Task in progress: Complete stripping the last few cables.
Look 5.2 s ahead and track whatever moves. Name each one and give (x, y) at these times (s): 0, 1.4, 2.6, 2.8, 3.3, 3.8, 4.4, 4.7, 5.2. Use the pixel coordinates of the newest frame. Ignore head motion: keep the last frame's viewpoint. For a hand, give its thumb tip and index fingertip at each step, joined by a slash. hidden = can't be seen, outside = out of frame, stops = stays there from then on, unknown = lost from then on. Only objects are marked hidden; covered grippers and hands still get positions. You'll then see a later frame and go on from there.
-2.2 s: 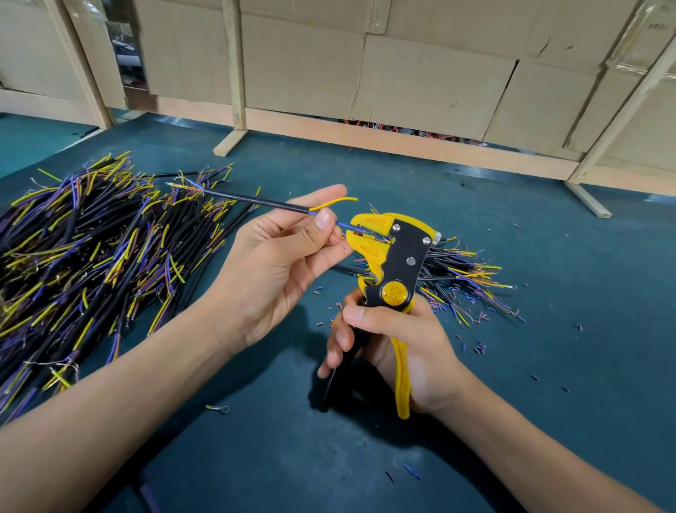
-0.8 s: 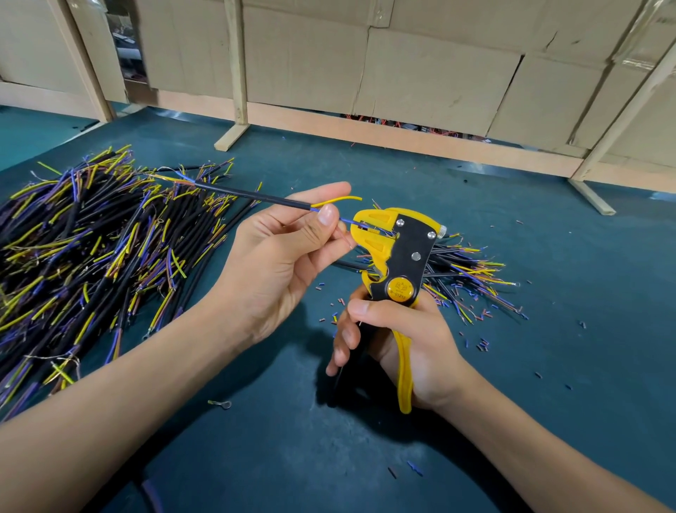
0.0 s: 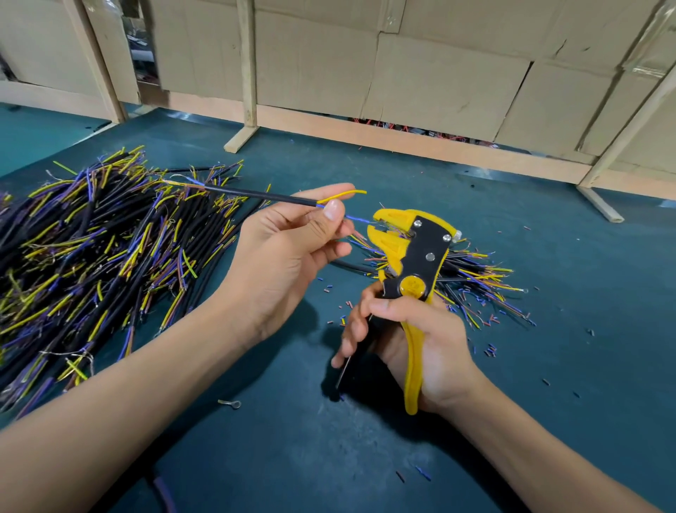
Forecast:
yellow and black wire stripper: (412, 283) (407, 289) (431, 272) (477, 263) (480, 259) (473, 262) (449, 265) (465, 249) (480, 247)
short black three-core cable: (277, 197) (267, 226) (273, 209) (341, 176) hidden hidden hidden hidden hidden
short black three-core cable: hidden hidden hidden hidden hidden hidden (293, 221) (347, 273) (352, 259)
left hand: (338, 212)/(354, 198) (343, 218)/(354, 194) (330, 219)/(343, 210) (333, 219)/(353, 229) (268, 226)/(257, 205) (240, 264)/(219, 242) (291, 224)/(281, 228) (337, 281)/(370, 254) (347, 261)/(362, 232)
right hand: (364, 312)/(360, 314) (359, 317)/(355, 320) (383, 293)/(376, 296) (407, 270)/(417, 270) (429, 262)/(426, 267) (416, 265)/(419, 273) (396, 273)/(395, 282) (407, 257)/(401, 257) (412, 258)/(413, 252)

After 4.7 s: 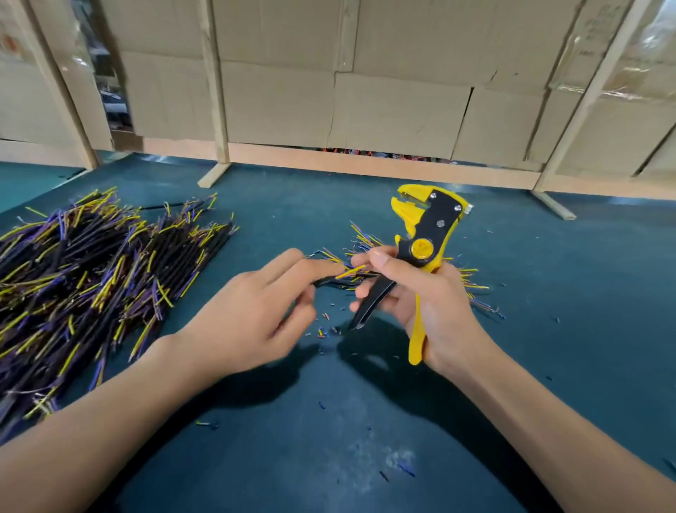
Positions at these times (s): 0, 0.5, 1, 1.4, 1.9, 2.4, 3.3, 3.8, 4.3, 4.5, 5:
yellow and black wire stripper: (423, 249) (434, 244) (390, 260) (366, 278) (368, 278) (352, 295) (385, 273) (414, 255) (393, 268) (365, 293) (368, 291)
short black three-core cable: (317, 282) (319, 268) (319, 290) (298, 272) (305, 291) (286, 283) (315, 253) (304, 268) (240, 227) (234, 223) (237, 234)
left hand: (307, 290)/(337, 262) (314, 270)/(325, 241) (314, 263)/(314, 225) (290, 242)/(289, 216) (306, 251)/(299, 216) (279, 230)/(281, 212) (339, 295)/(340, 276) (344, 316)/(350, 309) (295, 235)/(295, 236) (290, 229)/(291, 231) (296, 231)/(298, 237)
right hand: (371, 262)/(366, 263) (376, 262)/(376, 256) (335, 288)/(338, 285) (316, 329)/(325, 308) (317, 326)/(322, 305) (309, 355)/(316, 330) (329, 317)/(334, 296) (357, 279)/(373, 275) (344, 281)/(349, 292) (321, 317)/(325, 330) (324, 315)/(328, 328)

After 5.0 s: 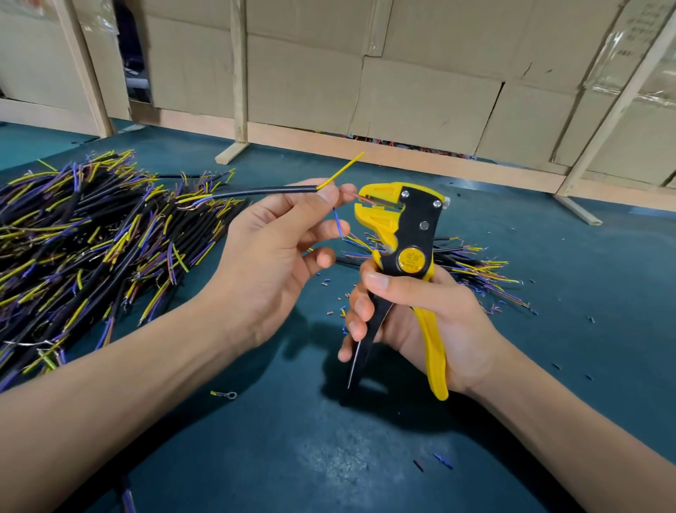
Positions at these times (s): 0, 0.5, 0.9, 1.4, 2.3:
yellow and black wire stripper: (411, 260) (414, 260) (415, 260) (419, 264) (435, 250)
left hand: (333, 193)/(334, 199) (335, 199)/(338, 200) (336, 203)/(334, 200) (340, 202)/(341, 201) (342, 198)/(350, 200)
right hand: (359, 284)/(364, 299) (361, 282)/(364, 292) (361, 285)/(364, 295) (360, 286)/(365, 298) (374, 262)/(396, 292)

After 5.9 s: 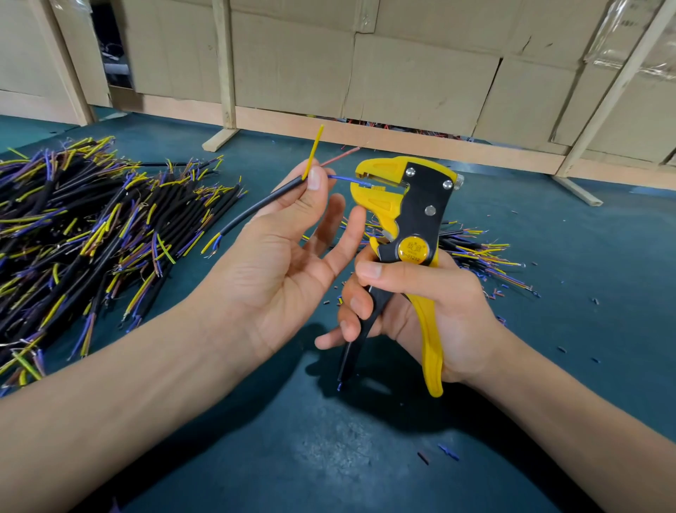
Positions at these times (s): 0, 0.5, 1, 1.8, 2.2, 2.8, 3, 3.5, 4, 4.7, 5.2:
yellow and black wire stripper: (413, 250) (412, 250) (412, 250) (416, 249) (417, 249) (430, 233) (503, 206) (465, 199) (405, 233) (519, 189) (505, 205)
short black three-core cable: hidden (266, 195) (263, 187) (268, 193) (267, 190) (251, 184) (256, 134) hidden hidden hidden hidden
short black three-core cable: hidden hidden hidden hidden hidden hidden hidden hidden (234, 206) (366, 243) (440, 230)
right hand: (356, 275)/(363, 296) (353, 276)/(361, 294) (353, 275)/(361, 293) (353, 276)/(364, 296) (355, 272)/(365, 296) (375, 241)/(372, 256) (438, 202)/(443, 215) (437, 208)/(447, 229) (388, 249)/(402, 250) (435, 185)/(450, 193) (433, 192)/(443, 194)

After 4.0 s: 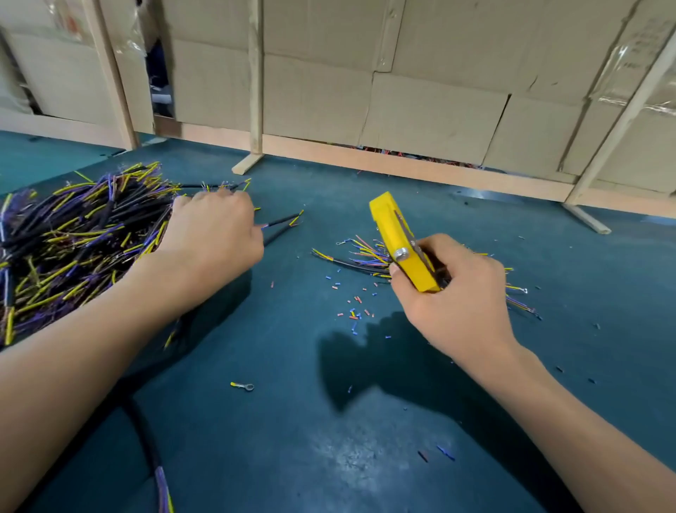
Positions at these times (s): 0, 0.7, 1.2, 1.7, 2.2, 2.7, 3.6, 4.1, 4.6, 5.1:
yellow and black wire stripper: (412, 256) (511, 222) (499, 235) (490, 236) (458, 242) (461, 242) (440, 254) (431, 267) (414, 258) (397, 266)
short black three-core cable: (262, 226) (377, 264) (442, 254) (433, 256) (348, 206) (315, 215) (318, 197) (306, 175) (303, 176) (282, 173)
left hand: (247, 222)/(236, 226) (378, 264)/(384, 242) (389, 263)/(394, 260) (423, 326)/(418, 326) (379, 244)/(377, 244) (374, 235)/(379, 244) (363, 227)/(365, 235) (345, 217)/(347, 229) (340, 216)/(341, 234) (328, 195)/(331, 215)
right hand: (397, 269)/(409, 271) (439, 215)/(452, 222) (436, 221)/(446, 223) (419, 230)/(432, 228) (394, 251)/(413, 260) (393, 257)/(415, 253) (384, 247)/(388, 271) (415, 273)/(395, 271) (390, 260)/(359, 269) (364, 287)/(348, 301)

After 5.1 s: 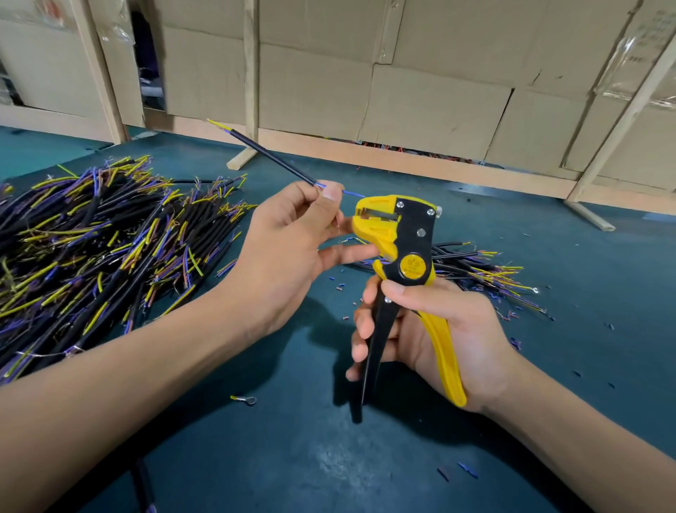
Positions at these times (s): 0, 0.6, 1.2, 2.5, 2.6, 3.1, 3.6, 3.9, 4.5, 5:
yellow and black wire stripper: (412, 267) (429, 266) (429, 273) (444, 271) (442, 268) (427, 276) stops
short black three-core cable: (285, 165) (287, 166) (290, 167) (288, 166) (288, 166) (279, 175) (284, 187) (284, 195) (287, 199) (287, 202)
left hand: (334, 189)/(338, 211) (338, 189)/(348, 208) (348, 202)/(358, 212) (358, 206)/(361, 226) (355, 205)/(357, 227) (347, 192)/(352, 199) (357, 189)/(365, 187) (357, 197)/(369, 191) (355, 194)/(368, 193) (357, 197)/(373, 196)
right hand: (376, 290)/(359, 305) (385, 281)/(368, 294) (377, 295)/(375, 302) (405, 312)/(401, 327) (393, 307)/(392, 323) (383, 305)/(363, 314) (382, 305)/(362, 314) (381, 303)/(363, 315) (381, 301)/(363, 315) (384, 306)/(367, 312)

